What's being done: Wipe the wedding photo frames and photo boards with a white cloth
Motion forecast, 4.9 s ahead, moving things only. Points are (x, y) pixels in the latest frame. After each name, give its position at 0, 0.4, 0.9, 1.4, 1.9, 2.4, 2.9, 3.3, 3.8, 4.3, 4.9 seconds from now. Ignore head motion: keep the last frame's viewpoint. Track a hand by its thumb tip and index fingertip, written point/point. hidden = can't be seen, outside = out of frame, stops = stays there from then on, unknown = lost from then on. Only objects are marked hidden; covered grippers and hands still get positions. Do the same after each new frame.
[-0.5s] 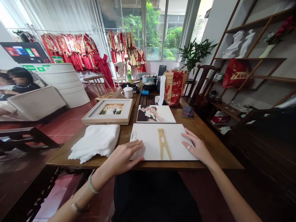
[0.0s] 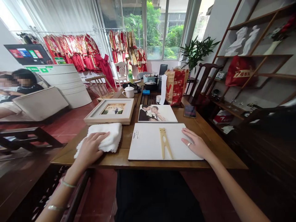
white cloth: (102, 138) (134, 137) (146, 126) (147, 148) (148, 128) (157, 149) (162, 135) (171, 154) (180, 138) (178, 143) (180, 171)
left hand: (97, 149)/(108, 134) (133, 146)/(145, 129) (149, 133)/(156, 121) (147, 164)/(159, 142) (153, 136)/(156, 123) (160, 165)/(168, 141) (172, 149)/(173, 129) (184, 173)/(182, 144) (191, 152)/(190, 133) (190, 154)/(187, 134) (193, 196)/(191, 160)
right hand: (182, 138)/(180, 131) (180, 139)/(178, 131) (182, 139)/(180, 131) (184, 139)/(181, 130) (185, 139)/(182, 129) (188, 139)/(184, 129) (186, 138)/(182, 129) (189, 137)/(183, 130) (196, 137)/(190, 128) (194, 139)/(187, 130) (190, 138)/(184, 131)

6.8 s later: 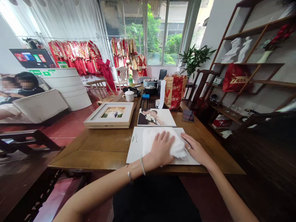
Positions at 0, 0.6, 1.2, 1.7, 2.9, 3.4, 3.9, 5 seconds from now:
white cloth: (163, 142) (162, 171) (152, 136) (146, 149) (138, 136) (138, 159) (142, 148) (146, 162)
left hand: (172, 156)/(174, 137) (170, 194)/(180, 164) (157, 147)/(163, 133) (148, 165)/(159, 144) (141, 143)/(148, 133) (135, 174)/(153, 152) (144, 163)/(154, 142) (145, 180)/(159, 155)

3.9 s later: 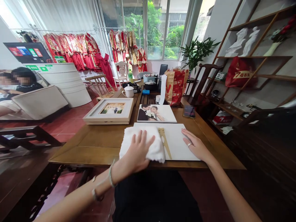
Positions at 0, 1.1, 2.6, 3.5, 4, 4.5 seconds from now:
white cloth: (142, 144) (145, 159) (165, 136) (170, 141) (169, 142) (175, 156)
left hand: (144, 160)/(154, 138) (145, 178)/(160, 151) (175, 150)/(174, 133) (180, 156)/(179, 136) (180, 156)/(178, 136) (190, 175)/(186, 147)

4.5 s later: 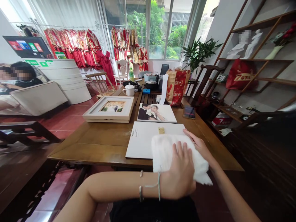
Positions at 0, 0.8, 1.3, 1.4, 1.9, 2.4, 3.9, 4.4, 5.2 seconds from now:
white cloth: (179, 158) (175, 165) (167, 137) (168, 149) (158, 133) (156, 151) (150, 159) (145, 135) (146, 144)
left hand: (195, 177)/(191, 149) (190, 185)/(190, 155) (177, 148)/(176, 132) (178, 165)/(178, 144) (165, 143)/(169, 128) (162, 165)/(165, 145) (149, 178)/(165, 154) (148, 146)/(154, 134) (148, 156)/(157, 140)

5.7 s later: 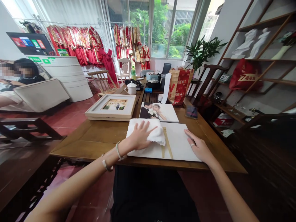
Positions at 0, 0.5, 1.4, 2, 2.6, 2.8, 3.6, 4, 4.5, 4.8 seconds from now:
white cloth: (146, 132) (140, 152) (144, 151) (150, 132) (155, 131) (157, 130) (163, 129) (174, 165) (172, 133) (173, 140)
left hand: (149, 140)/(156, 127) (136, 167)/(156, 144) (143, 167)/(158, 145) (157, 143)/(161, 127) (163, 143)/(165, 126) (167, 141)/(168, 127) (171, 137)/(172, 128) (188, 189)/(189, 158) (180, 145)/(183, 131) (184, 153)/(183, 134)

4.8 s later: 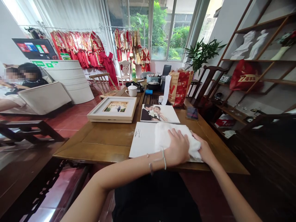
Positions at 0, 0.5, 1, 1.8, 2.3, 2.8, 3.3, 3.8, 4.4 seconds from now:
white cloth: (176, 141) (179, 152) (180, 158) (170, 145) (168, 147) (168, 136) (167, 157) (157, 138) (157, 132)
left hand: (187, 154)/(186, 135) (193, 166)/(189, 142) (195, 174)/(192, 148) (181, 156)/(177, 136) (178, 161)/(180, 141) (177, 147)/(177, 130) (177, 175)/(180, 150) (166, 153)/(168, 134) (166, 142)/(167, 130)
right hand: (190, 142)/(187, 131) (189, 140)/(184, 132) (189, 139)/(184, 131) (188, 141)/(183, 135) (188, 139)/(184, 135) (189, 141)/(185, 134) (187, 139)/(183, 133) (186, 141)/(183, 135) (187, 142)/(183, 136)

